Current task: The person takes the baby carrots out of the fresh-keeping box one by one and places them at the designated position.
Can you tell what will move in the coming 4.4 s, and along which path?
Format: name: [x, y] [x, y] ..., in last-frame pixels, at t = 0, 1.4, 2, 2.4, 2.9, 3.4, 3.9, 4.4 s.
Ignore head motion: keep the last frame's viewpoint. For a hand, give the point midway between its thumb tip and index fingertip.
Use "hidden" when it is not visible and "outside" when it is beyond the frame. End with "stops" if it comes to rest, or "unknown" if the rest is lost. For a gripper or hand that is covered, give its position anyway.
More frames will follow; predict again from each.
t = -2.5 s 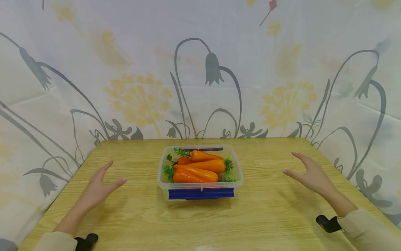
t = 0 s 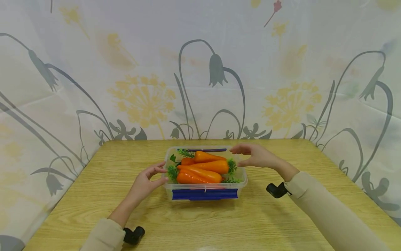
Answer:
orange carrot with green leaves: [212, 167] [212, 167] [211, 168] [210, 165] [214, 159] [221, 152] [227, 146] [239, 141]
right hand: [234, 157] [217, 166] [217, 167] [217, 164] [222, 159] [228, 153] [233, 149] [244, 146]

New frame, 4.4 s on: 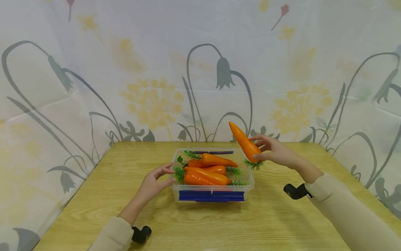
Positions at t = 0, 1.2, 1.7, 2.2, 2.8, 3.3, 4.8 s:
orange carrot with green leaves: [246, 144] [264, 165] [261, 173] stops
right hand: [251, 149] [268, 166] [264, 173] [267, 171] [262, 159] [254, 154] [220, 162]

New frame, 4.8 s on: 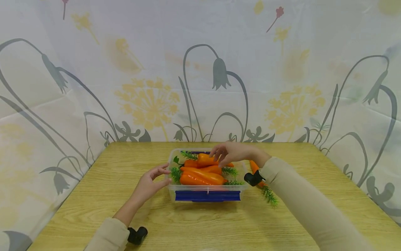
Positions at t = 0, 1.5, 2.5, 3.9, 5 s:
orange carrot with green leaves: [207, 176] [206, 176] [214, 154] [250, 152] [270, 165]
right hand: [216, 162] [207, 174] [217, 154] [253, 149] [274, 162]

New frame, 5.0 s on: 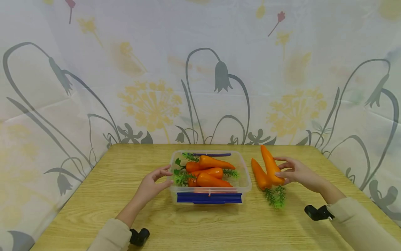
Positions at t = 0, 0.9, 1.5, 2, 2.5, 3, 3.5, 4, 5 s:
orange carrot with green leaves: [272, 167] [272, 176] stops
right hand: [275, 165] [276, 174] [277, 169] [275, 161] [264, 159] [252, 155] [236, 155] [223, 157] [204, 177]

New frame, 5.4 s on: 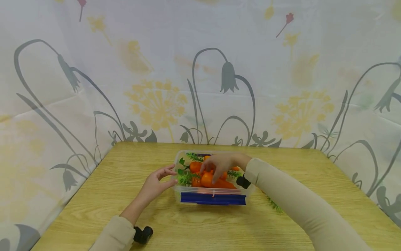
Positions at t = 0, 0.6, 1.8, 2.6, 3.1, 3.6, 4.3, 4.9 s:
orange carrot with green leaves: [216, 182] [217, 172] [252, 154] [278, 161] [289, 169] [290, 178] [287, 179] [286, 173]
right hand: [207, 178] [209, 162] [245, 139] [272, 144] [285, 153] [285, 164] [282, 167] [279, 149]

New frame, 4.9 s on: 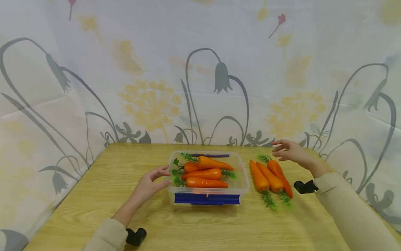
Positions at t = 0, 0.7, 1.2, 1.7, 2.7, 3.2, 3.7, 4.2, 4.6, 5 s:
orange carrot with green leaves: [212, 163] [212, 163] [212, 163] [212, 163] [210, 167] [210, 169] [216, 161] [229, 157] [243, 157] [260, 160]
right hand: [272, 149] [245, 142] [226, 144] [212, 155] [205, 166] [205, 166] [210, 155] [224, 149] [239, 149] [257, 150]

